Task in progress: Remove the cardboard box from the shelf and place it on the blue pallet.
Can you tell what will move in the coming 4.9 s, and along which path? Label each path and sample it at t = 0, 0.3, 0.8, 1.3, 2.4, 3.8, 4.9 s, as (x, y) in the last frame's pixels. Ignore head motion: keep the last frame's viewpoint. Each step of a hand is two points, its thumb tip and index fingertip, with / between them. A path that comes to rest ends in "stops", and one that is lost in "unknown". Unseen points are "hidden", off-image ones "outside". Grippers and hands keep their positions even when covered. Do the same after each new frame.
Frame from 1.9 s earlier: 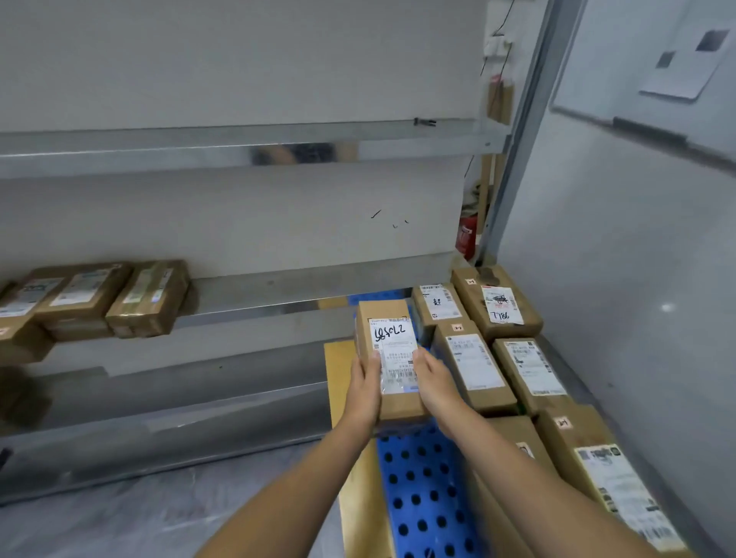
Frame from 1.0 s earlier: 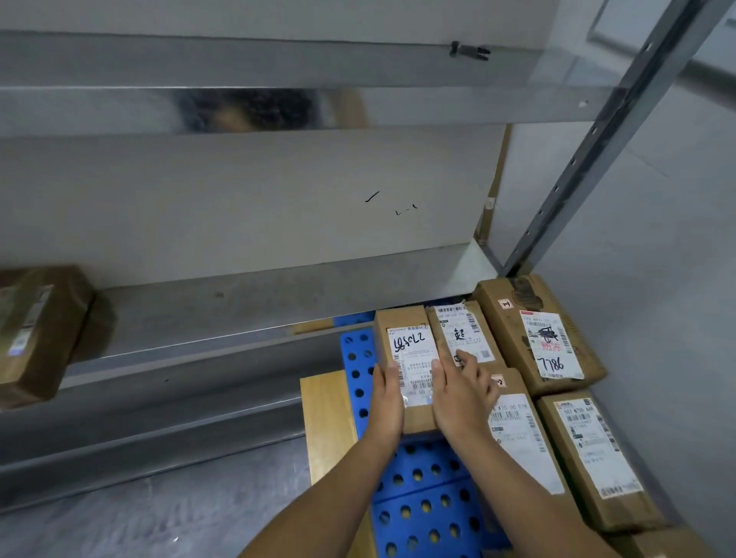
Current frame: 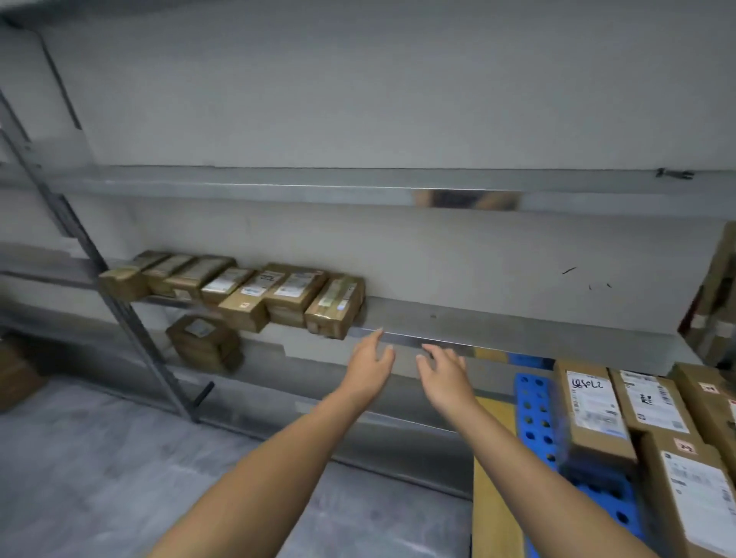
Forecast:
taped cardboard box marked 786: (130, 277) (130, 277) (130, 277) (130, 277) (135, 267) (132, 330) (449, 525)
left hand: (391, 347)/(380, 330) (333, 324)/(328, 308) (180, 290)/(176, 280) (110, 264)/(105, 257) (122, 262)/(135, 270) (149, 308)/(160, 327) (437, 456)/(455, 502)
right hand: (421, 358)/(424, 348) (366, 320)/(372, 313) (196, 279)/(205, 277) (135, 254)/(149, 252) (140, 262)/(158, 259) (140, 327)/(163, 323) (464, 542)/(496, 541)

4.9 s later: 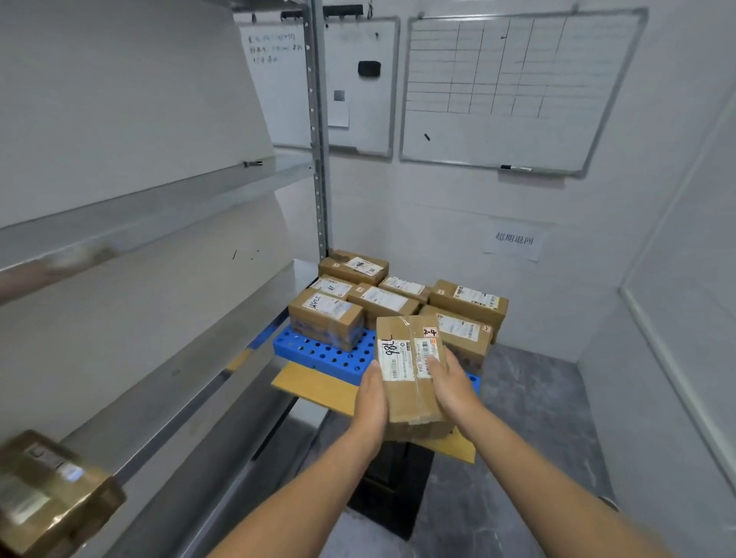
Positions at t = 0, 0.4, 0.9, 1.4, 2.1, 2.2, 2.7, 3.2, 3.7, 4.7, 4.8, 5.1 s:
taped cardboard box marked 786: (412, 374) (436, 320) (432, 288) (399, 260) (357, 257) (354, 257) (360, 248) stops
left hand: (376, 364)/(401, 366) (411, 312)/(428, 310) (416, 284)/(425, 283) (386, 257)/(394, 257) (358, 244)/(365, 246) (356, 246)/(360, 246) (365, 244)/(357, 246) (376, 354)/(349, 363) outside unknown
right hand: (431, 353)/(428, 344) (453, 298)/(447, 293) (445, 267)/(437, 266) (409, 242)/(402, 242) (367, 235)/(357, 236) (364, 234)/(354, 235) (368, 223)/(357, 218) (359, 316)/(331, 319) outside unknown

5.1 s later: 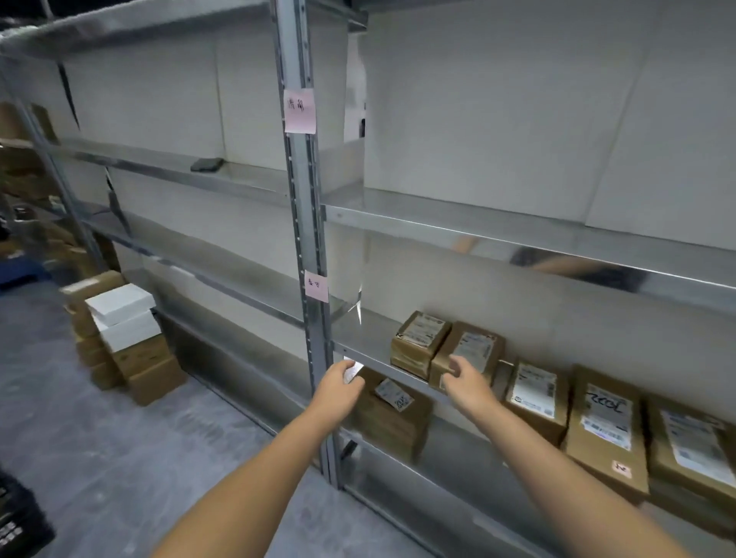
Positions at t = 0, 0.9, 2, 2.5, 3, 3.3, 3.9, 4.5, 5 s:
small cardboard box with large white label: (420, 342) (417, 338) (408, 400) outside hidden hidden hidden hidden hidden
left hand: (358, 376)/(355, 360) (405, 314)/(416, 320) (393, 363)/(408, 372) outside unknown
right hand: (445, 376)/(449, 356) (441, 316)/(438, 320) (424, 392)/(447, 387) outside unknown

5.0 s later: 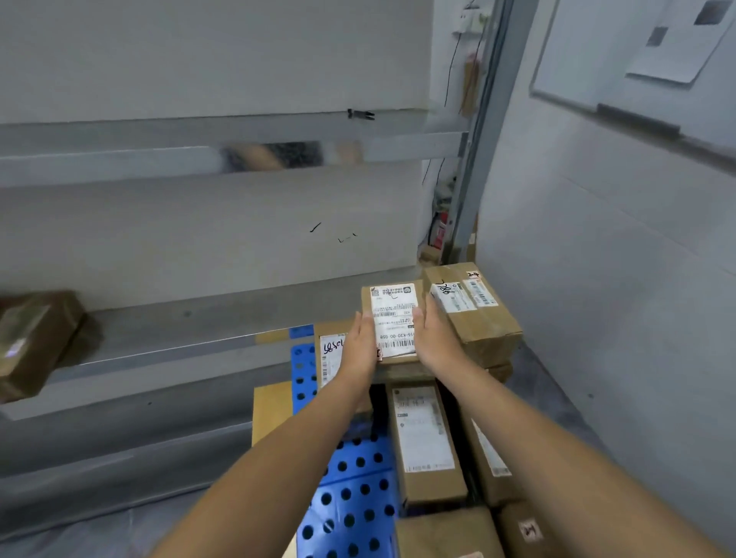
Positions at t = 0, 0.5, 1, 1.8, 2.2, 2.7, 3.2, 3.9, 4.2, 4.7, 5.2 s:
left hand: (369, 314)/(372, 316) (367, 301)/(372, 305) (373, 320)/(384, 325) (226, 305)/(193, 252) outside outside outside outside outside outside outside
right hand: (416, 305)/(423, 289) (409, 315)/(425, 281) (405, 313)/(414, 281) (275, 267)/(289, 209) outside outside outside outside outside outside outside

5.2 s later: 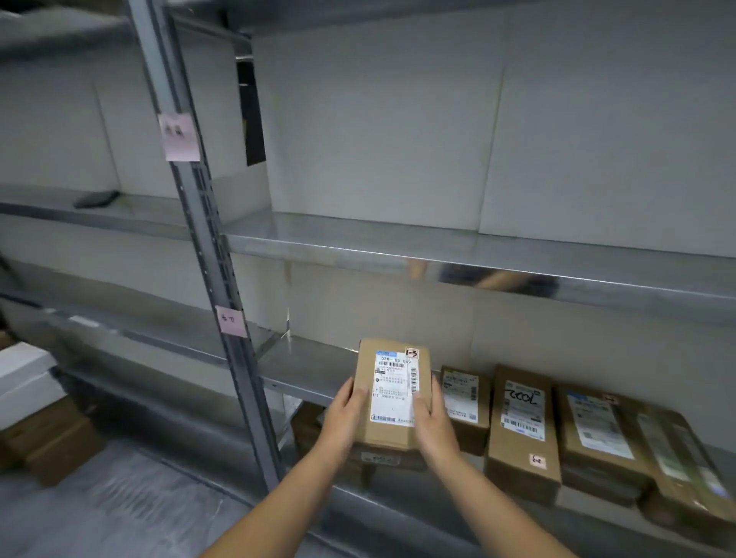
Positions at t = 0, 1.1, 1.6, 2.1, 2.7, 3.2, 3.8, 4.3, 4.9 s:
cardboard box marked 1-3 and 6922: (391, 399) hidden hidden outside outside outside outside stops

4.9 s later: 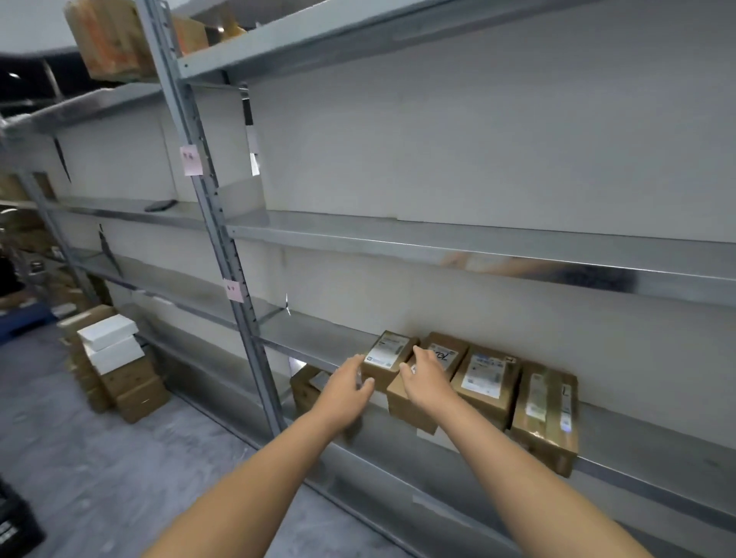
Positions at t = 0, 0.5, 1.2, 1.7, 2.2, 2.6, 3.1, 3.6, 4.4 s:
small cardboard box with yellow-cornered label: (388, 357) (387, 355) (382, 358) (370, 343) (533, 493) outside hidden hidden hidden
left hand: (372, 377)/(363, 350) (371, 352)/(366, 335) (367, 342)/(374, 343) (347, 333)/(352, 326) (491, 476)/(512, 453) outside unknown
right hand: (403, 362)/(415, 347) (411, 344)/(412, 338) (387, 344)/(406, 340) (378, 333)/(387, 327) (562, 513)/(590, 486) unknown

